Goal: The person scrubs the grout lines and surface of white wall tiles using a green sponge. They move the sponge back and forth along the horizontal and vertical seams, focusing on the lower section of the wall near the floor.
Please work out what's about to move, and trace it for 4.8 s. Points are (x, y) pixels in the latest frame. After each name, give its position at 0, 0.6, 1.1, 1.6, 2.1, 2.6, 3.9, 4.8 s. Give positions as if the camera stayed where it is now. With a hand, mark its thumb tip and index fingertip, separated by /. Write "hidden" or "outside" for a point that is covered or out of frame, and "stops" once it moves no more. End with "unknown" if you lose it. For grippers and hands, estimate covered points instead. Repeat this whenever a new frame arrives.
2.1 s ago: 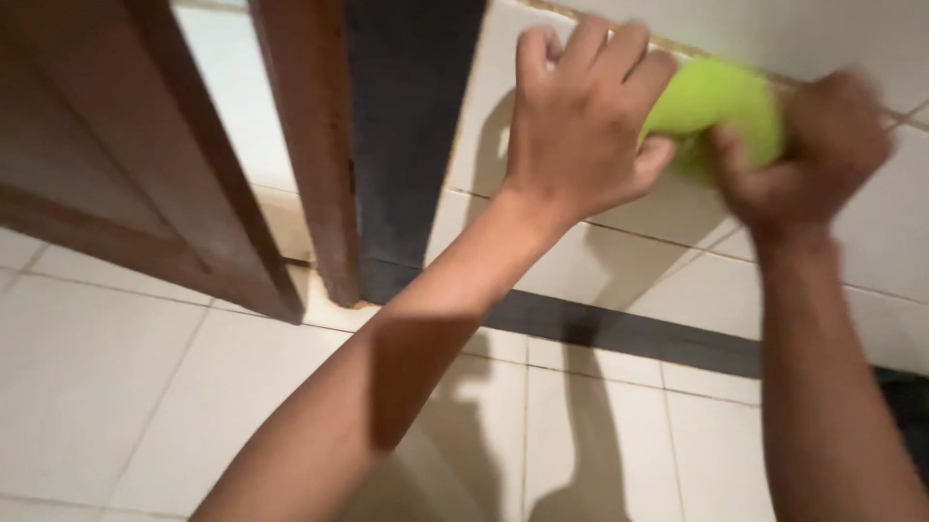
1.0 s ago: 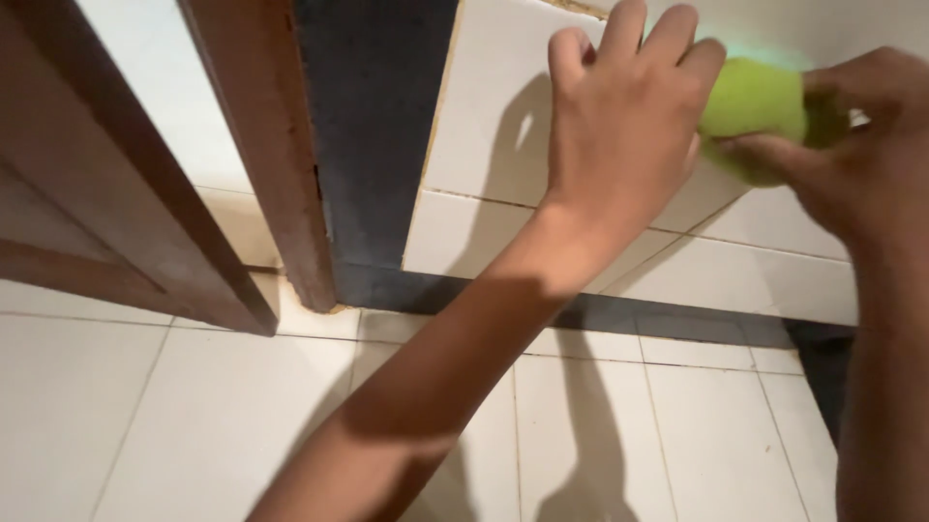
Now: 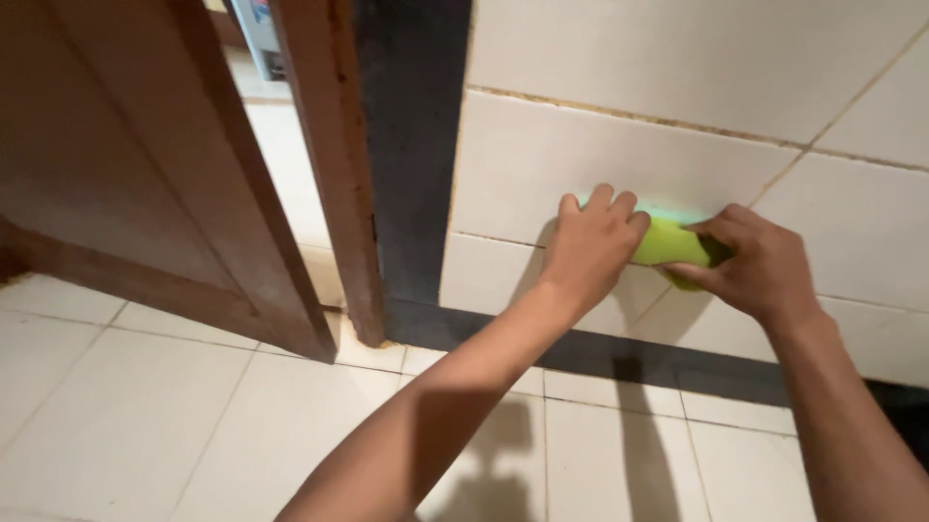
green and turquoise sponge: (660, 242) (642, 243) (599, 213) (564, 247) (556, 274) (504, 301) (555, 303) (590, 313)
left hand: (612, 240)/(628, 230) (595, 244)/(613, 230) (560, 228)/(574, 189) (529, 266)/(536, 233) (521, 279)/(532, 258) (467, 302)/(477, 292) (530, 305)/(543, 289) (559, 304)/(568, 298)
right hand: (668, 267)/(695, 236) (653, 272)/(674, 234) (615, 238)/(638, 205) (581, 271)/(601, 242) (569, 300)/(574, 265) (524, 331)/(525, 299) (575, 327)/(561, 290) (610, 338)/(602, 306)

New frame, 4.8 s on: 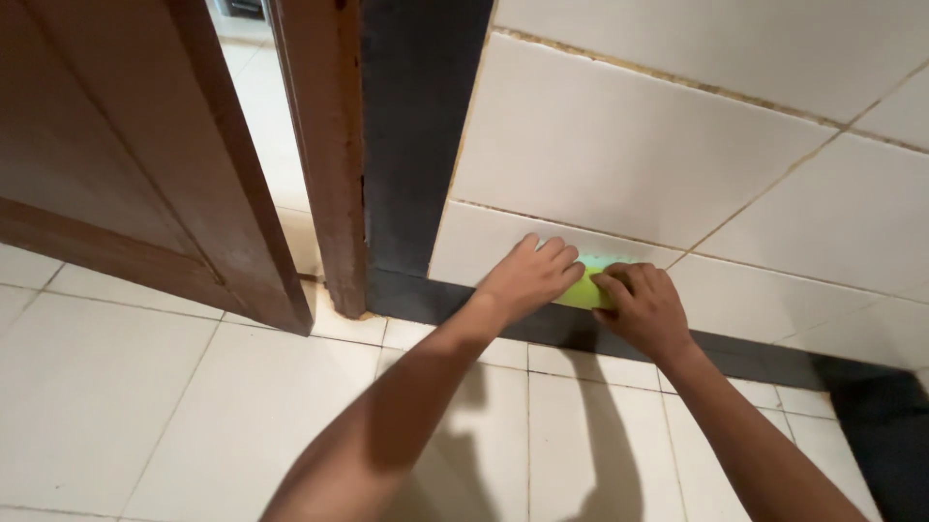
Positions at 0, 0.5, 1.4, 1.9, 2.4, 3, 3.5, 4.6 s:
green and turquoise sponge: (585, 284) (590, 285) (591, 276) (601, 284) (590, 294) (639, 273) (663, 267) (686, 257)
left hand: (555, 276)/(565, 269) (561, 276)/(562, 274) (564, 278)/(569, 270) (570, 292)/(588, 270) (558, 310)/(567, 294) (608, 279)/(613, 269) (627, 265)/(634, 254) (643, 263)/(675, 246)
right hand: (601, 308)/(597, 277) (603, 303)/(596, 275) (610, 306)/(599, 274) (604, 310)/(610, 281) (592, 315)/(598, 289) (640, 294)/(650, 273) (680, 283)/(677, 258) (701, 283)/(710, 246)

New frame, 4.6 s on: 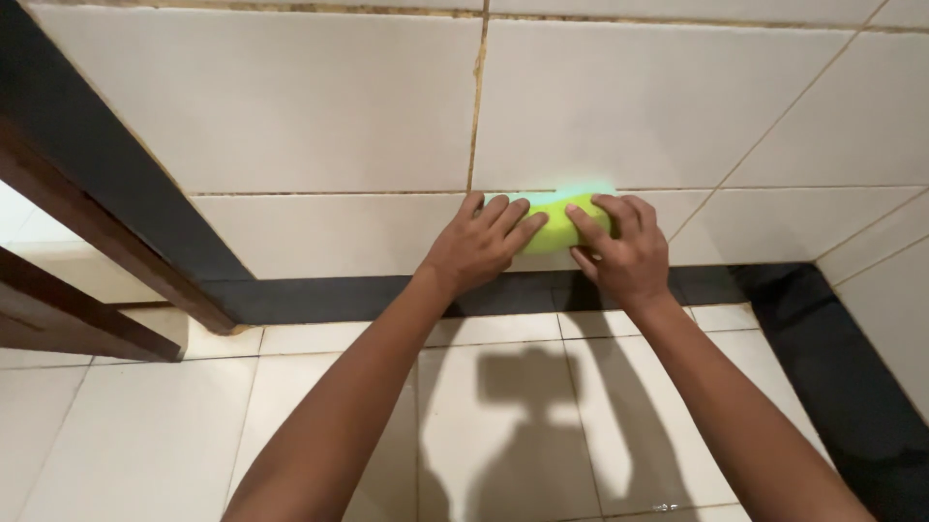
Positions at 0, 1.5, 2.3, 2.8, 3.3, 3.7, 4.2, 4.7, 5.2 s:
green and turquoise sponge: (553, 222) (589, 216) (565, 248) (588, 182) (576, 196) (575, 179) (570, 180) (578, 139) (563, 153)
left hand: (511, 236)/(540, 213) (551, 241)/(590, 213) (530, 262)/(563, 240) (550, 204)/(588, 171) (534, 214)/(573, 184) (526, 196)/(568, 164) (525, 200)/(563, 167) (505, 157)/(552, 116) (507, 169)/(534, 131)
right hand: (578, 246)/(570, 208) (627, 240)/(604, 212) (589, 273)/(576, 240) (623, 211)/(624, 177) (617, 218)/(617, 184) (613, 208)/(608, 171) (606, 216)/(605, 172) (623, 182)/(622, 128) (616, 190)/(609, 142)

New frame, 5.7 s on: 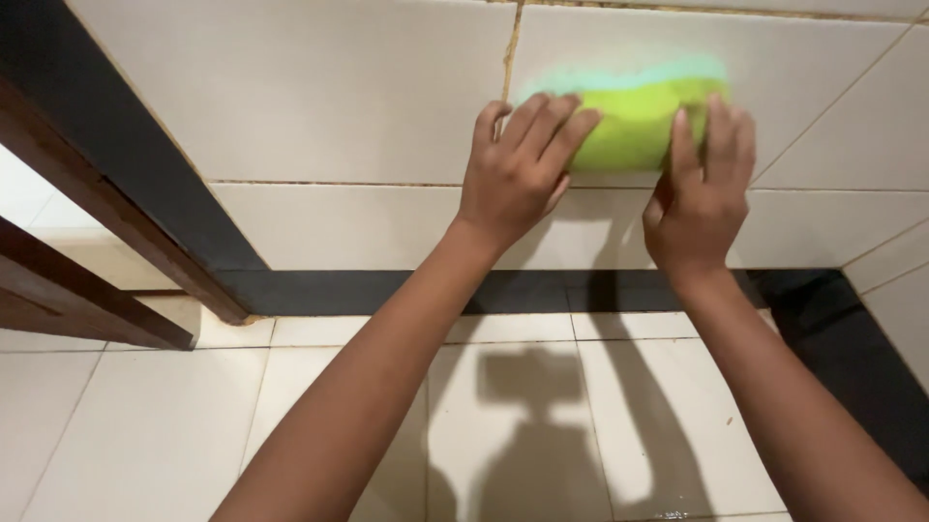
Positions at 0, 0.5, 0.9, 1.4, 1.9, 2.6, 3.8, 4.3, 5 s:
green and turquoise sponge: (627, 125) (675, 94) (660, 136) (671, 135) (678, 107) (648, 153) (630, 183) (624, 189) (632, 186)
left hand: (563, 160)/(594, 105) (579, 120)/(651, 65) (583, 156)/(631, 122) (593, 155)/(645, 123) (587, 136)/(646, 85) (581, 171)/(626, 137) (563, 195)/(598, 177) (558, 212)/(594, 183) (568, 204)/(600, 176)
right hand: (684, 169)/(681, 113) (731, 153)/(743, 89) (718, 176)/(722, 133) (726, 181)/(727, 131) (735, 164)/(746, 98) (677, 196)/(693, 149) (678, 213)/(672, 169) (675, 225)/(663, 175) (691, 214)/(671, 163)

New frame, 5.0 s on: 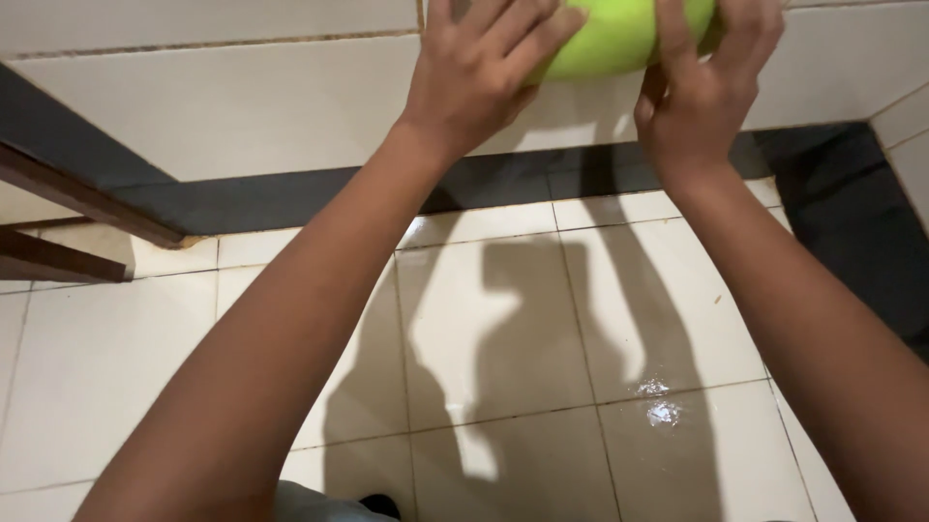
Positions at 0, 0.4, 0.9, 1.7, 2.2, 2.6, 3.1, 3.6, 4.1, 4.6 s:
green and turquoise sponge: (610, 32) (620, 29) (615, 27) (625, 9) (617, 20) (607, 28) (591, 34) (592, 36) (588, 29) (577, 34)
left hand: (528, 67)/(565, 16) (534, 72)/(565, 14) (533, 64)/(569, 14) (550, 40)/outside (552, 56)/outside (554, 56)/(567, 6) (546, 74)/(564, 25) (538, 50)/(561, 30) (518, 46)/(541, 19) (515, 42)/(532, 29)
right hand: (684, 70)/outside (687, 68)/outside (678, 76)/outside (685, 36)/outside (674, 44)/outside (669, 49)/outside (661, 50)/outside (656, 63)/outside (648, 71)/(622, 11) (635, 69)/(604, 11)

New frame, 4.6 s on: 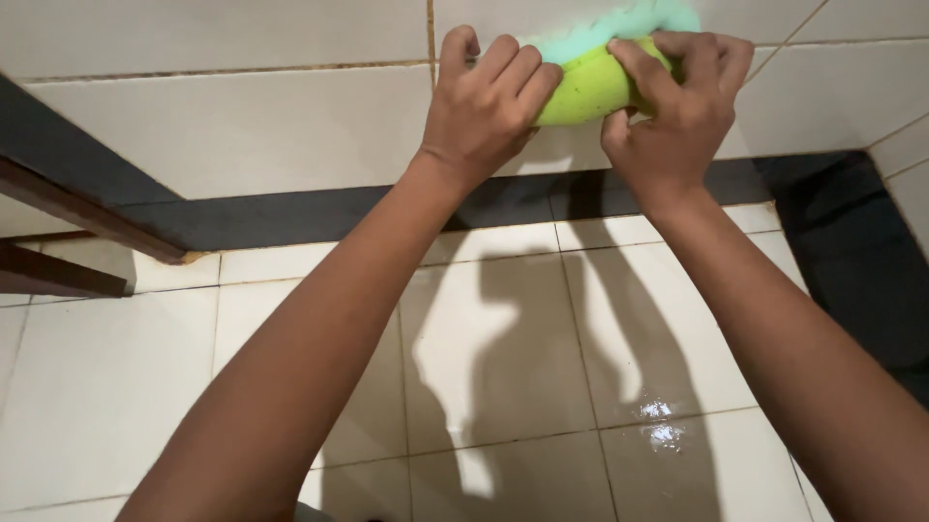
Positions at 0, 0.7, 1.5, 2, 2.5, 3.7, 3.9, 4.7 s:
green and turquoise sponge: (589, 74) (589, 76) (590, 78) (614, 62) (599, 75) (606, 66) (604, 68) (596, 70)
left hand: (530, 81)/(547, 69) (533, 90)/(540, 95) (539, 87)/(542, 88) (557, 63)/(564, 61) (548, 83)/(546, 91) (556, 74)/(564, 63) (551, 79)/(557, 75) (549, 83)/(558, 67)
right hand: (644, 107)/(616, 53) (640, 108)/(611, 61) (647, 106)/(618, 62) (663, 97)/(640, 46) (651, 106)/(624, 63) (665, 96)/(634, 47) (662, 100)/(631, 52) (658, 104)/(623, 52)

